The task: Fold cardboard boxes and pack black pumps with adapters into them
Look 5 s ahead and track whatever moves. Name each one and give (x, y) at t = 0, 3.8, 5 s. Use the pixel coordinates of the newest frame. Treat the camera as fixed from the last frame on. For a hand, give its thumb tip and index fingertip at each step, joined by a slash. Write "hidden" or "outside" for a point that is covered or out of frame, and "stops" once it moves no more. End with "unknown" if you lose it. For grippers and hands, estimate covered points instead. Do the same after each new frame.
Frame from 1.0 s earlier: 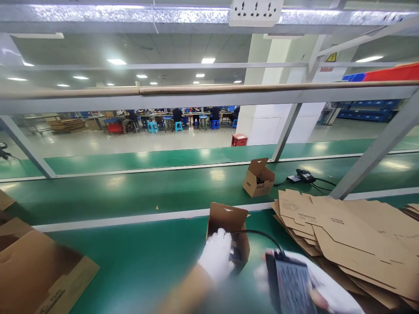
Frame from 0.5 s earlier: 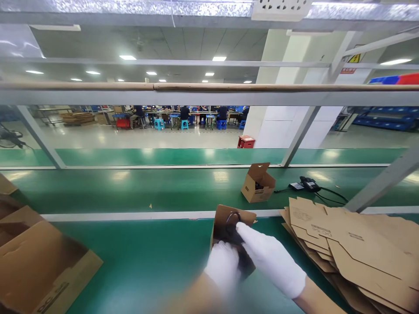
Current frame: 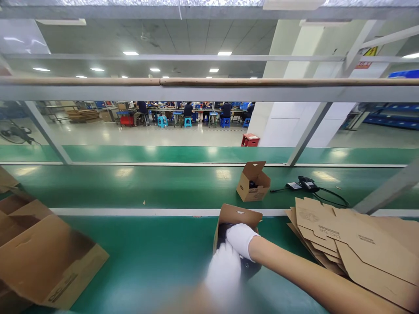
brown cardboard box: (236, 235) outside outside
black pump with adapter: (226, 235) (91, 183) hidden
brown cardboard box: hidden (225, 207) (234, 219)
left hand: (231, 260)/(234, 248) (200, 200)/(202, 191) (237, 243)/(221, 199)

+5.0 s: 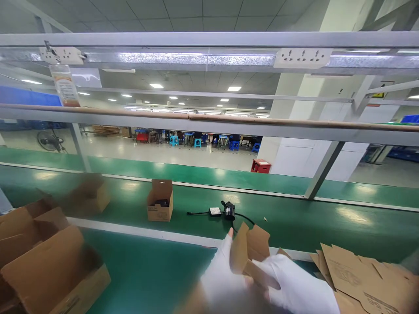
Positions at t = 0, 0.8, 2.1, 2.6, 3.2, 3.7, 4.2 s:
brown cardboard box: (252, 255) (270, 282) hidden hidden (322, 292) stops
black pump with adapter: (228, 211) (228, 211) (228, 211) (181, 200) (213, 195) hidden (164, 282)
left hand: (257, 286)/(235, 228) (269, 306)/(262, 273) (207, 218)/(200, 215) (187, 201)/(182, 198) (201, 192)/(212, 187) (165, 178)/(197, 169) (169, 231)/(197, 239)

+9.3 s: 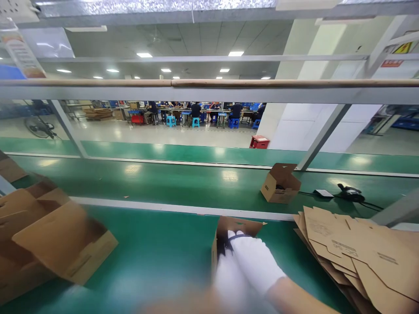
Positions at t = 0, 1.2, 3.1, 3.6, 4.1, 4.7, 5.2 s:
brown cardboard box: (234, 242) (226, 221) (37, 163) stops
black pump with adapter: (228, 242) (224, 234) hidden hidden hidden hidden hidden
brown cardboard box: hidden hidden hidden (250, 218) (232, 226) (231, 219) (230, 219)
left hand: (251, 273)/(247, 248) (222, 258)/(223, 219) (207, 197)/(203, 190) (238, 253)/(237, 210) (219, 212)/(217, 194) (226, 222)/(219, 200) (228, 227)/(220, 201)
right hand: (243, 248)/(236, 242) (237, 237)/(226, 232) unknown

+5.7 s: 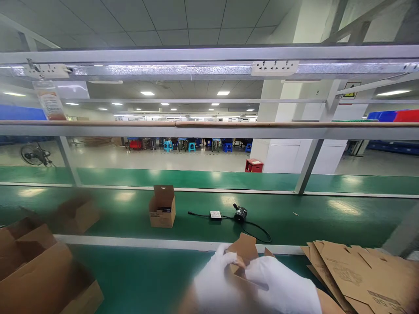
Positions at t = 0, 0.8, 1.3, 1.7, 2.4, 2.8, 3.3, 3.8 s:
brown cardboard box: (245, 262) (256, 285) (250, 282) (244, 288) (225, 278) (244, 260) (289, 267) (317, 291)
black pump with adapter: (240, 214) (240, 214) (240, 214) (240, 214) (240, 214) (240, 214) (181, 208) (185, 183)
left hand: (250, 305)/(247, 266) (252, 311)/(248, 268) (244, 294)/(240, 253) (240, 295)/(238, 257) (209, 240)/(213, 231) (209, 226)/(206, 225) (185, 207)/(183, 208) (178, 184)/(182, 178)

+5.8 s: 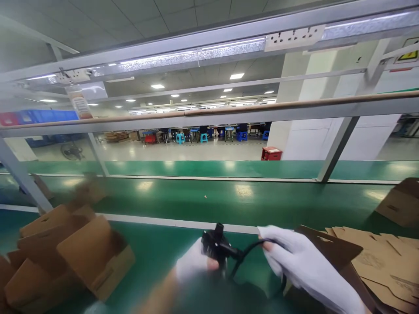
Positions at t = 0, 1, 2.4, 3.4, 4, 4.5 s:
brown cardboard box: (324, 262) (328, 284) (257, 259) (252, 260) (244, 255) (245, 255)
black pump with adapter: (217, 246) hidden (266, 267) (279, 296) (244, 254) (231, 254)
left hand: (220, 264)/(227, 253) (304, 270)/(292, 254) (234, 255)/(228, 231) (268, 298)/(256, 288) (268, 300)/(261, 274) (259, 312)/(255, 288)

